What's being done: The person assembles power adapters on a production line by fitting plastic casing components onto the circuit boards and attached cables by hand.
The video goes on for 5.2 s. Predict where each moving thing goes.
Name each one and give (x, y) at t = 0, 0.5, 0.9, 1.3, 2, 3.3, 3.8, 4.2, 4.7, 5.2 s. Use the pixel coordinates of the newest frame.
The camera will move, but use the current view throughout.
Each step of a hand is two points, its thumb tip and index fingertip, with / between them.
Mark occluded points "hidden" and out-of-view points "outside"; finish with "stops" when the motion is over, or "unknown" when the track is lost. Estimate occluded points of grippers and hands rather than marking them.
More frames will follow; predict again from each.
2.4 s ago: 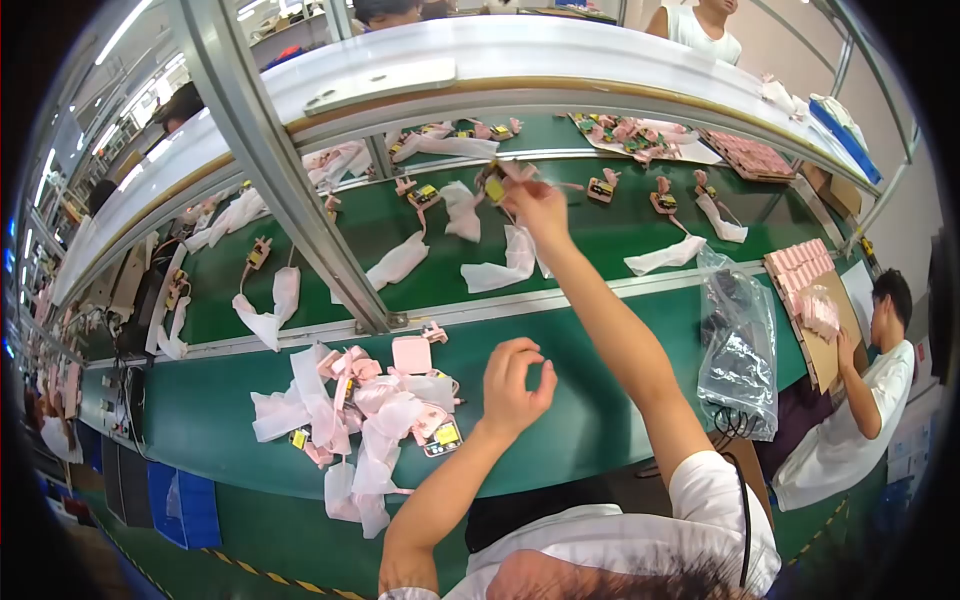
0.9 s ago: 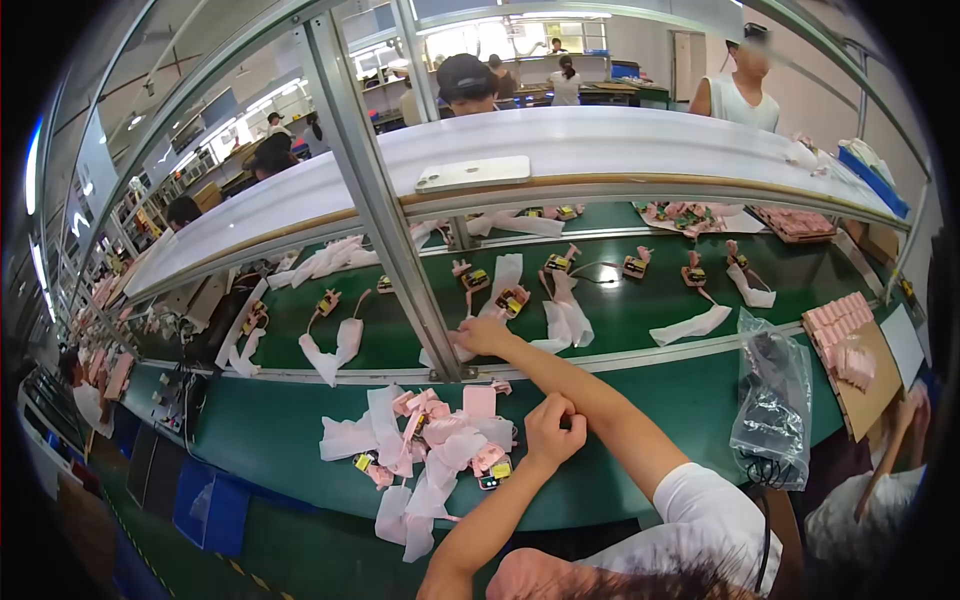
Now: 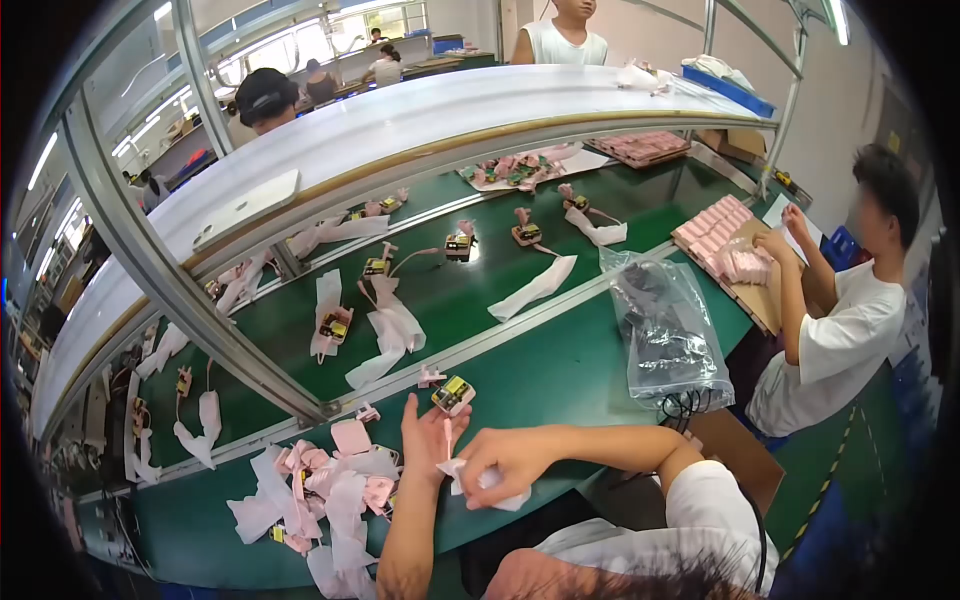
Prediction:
pink power adapter with sleeved cable: (451, 394) (447, 397) (468, 395) (472, 397) (477, 393) (467, 399) stops
left hand: (416, 393)/(451, 392) (439, 396)/(426, 379) (475, 417)/(465, 405) (482, 414)/(468, 400) (480, 411)/(468, 403) (455, 404)/(453, 405) stops
right hand: (477, 505)/(484, 496) (479, 399)/(470, 387) (480, 416)/(456, 380) (477, 388)/(479, 393) (474, 398)/(466, 379) (477, 411)/(462, 392) stops

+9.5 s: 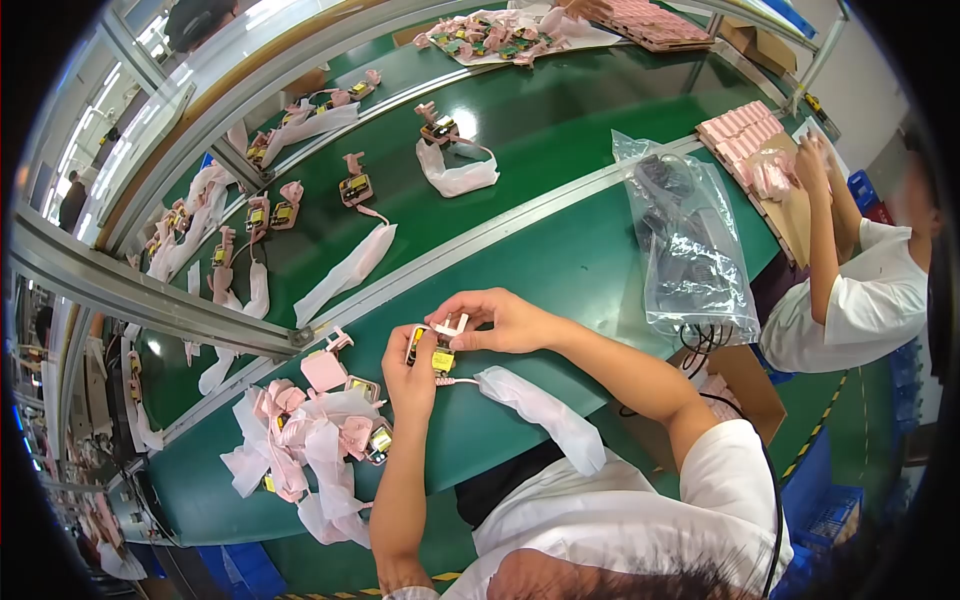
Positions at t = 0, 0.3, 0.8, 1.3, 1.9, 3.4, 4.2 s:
pink power adapter with sleeved cable: (430, 349) (431, 351) (430, 352) (429, 353) (427, 354) (428, 330) (429, 345)
right hand: (455, 348)/(435, 324) (456, 352)/(435, 325) (456, 352)/(435, 326) (457, 353)/(436, 329) (455, 358)/(439, 331) (434, 400)/(417, 390) (449, 326)/(437, 315)

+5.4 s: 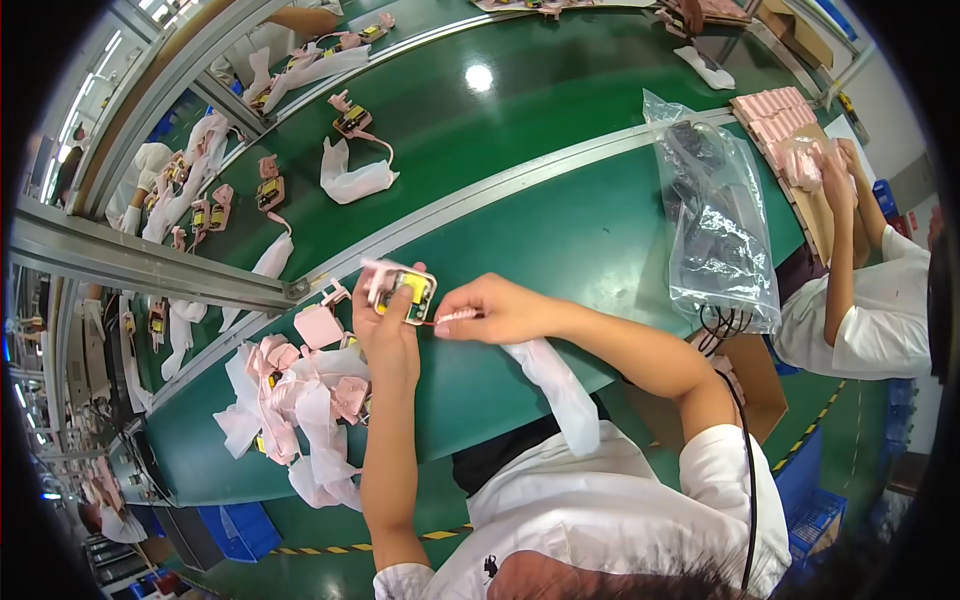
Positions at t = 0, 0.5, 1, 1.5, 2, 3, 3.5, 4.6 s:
pink power adapter with sleeved cable: (402, 291) (451, 304) (457, 324) (450, 314) (419, 303) (451, 326) (447, 324) (447, 311)
left hand: (404, 288)/(379, 266) (442, 307)/(460, 282) (476, 320)/(474, 292) (469, 310)/(468, 292) (453, 302)/(429, 278) (480, 324)/(463, 311) (473, 322)/(449, 309) (460, 316)/(446, 284)
right hand: (443, 335)/(445, 332) (476, 272)/(473, 281) (461, 286)/(485, 301) (461, 271)/(483, 279) (472, 284)/(462, 276) (486, 314)/(464, 310) (472, 317)/(465, 305) (463, 313)/(478, 317)

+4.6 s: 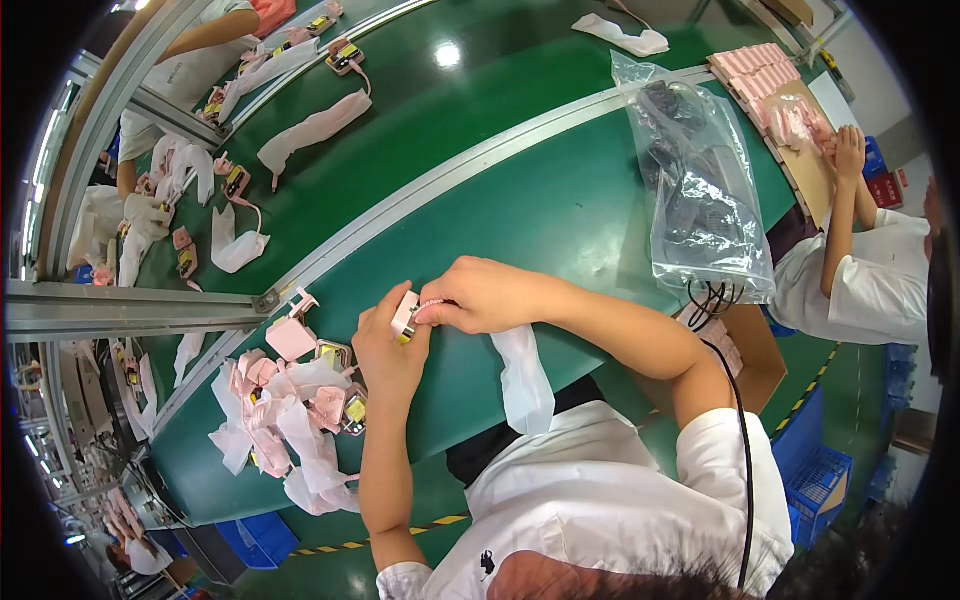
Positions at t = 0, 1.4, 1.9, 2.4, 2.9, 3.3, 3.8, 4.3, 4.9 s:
pink power adapter with sleeved cable: (406, 316) (423, 300) (422, 293) (419, 299) (423, 301) (421, 304) (392, 288) (371, 299) (370, 302)
left hand: (423, 319)/(404, 287) (427, 302)/(420, 263) (424, 296)/(415, 258) (421, 300)/(414, 262) (425, 304)/(419, 265) (423, 308)/(418, 268) (414, 313)/(381, 272) (362, 294)/(371, 281) (376, 301)/(370, 272)
right hand: (420, 320)/(440, 320) (432, 290)/(459, 304) (432, 282)/(461, 305) (428, 293)/(454, 317) (429, 288)/(458, 313) (426, 300)/(442, 318) (423, 293)/(431, 305) (415, 314)/(412, 300) (410, 312)/(408, 311)

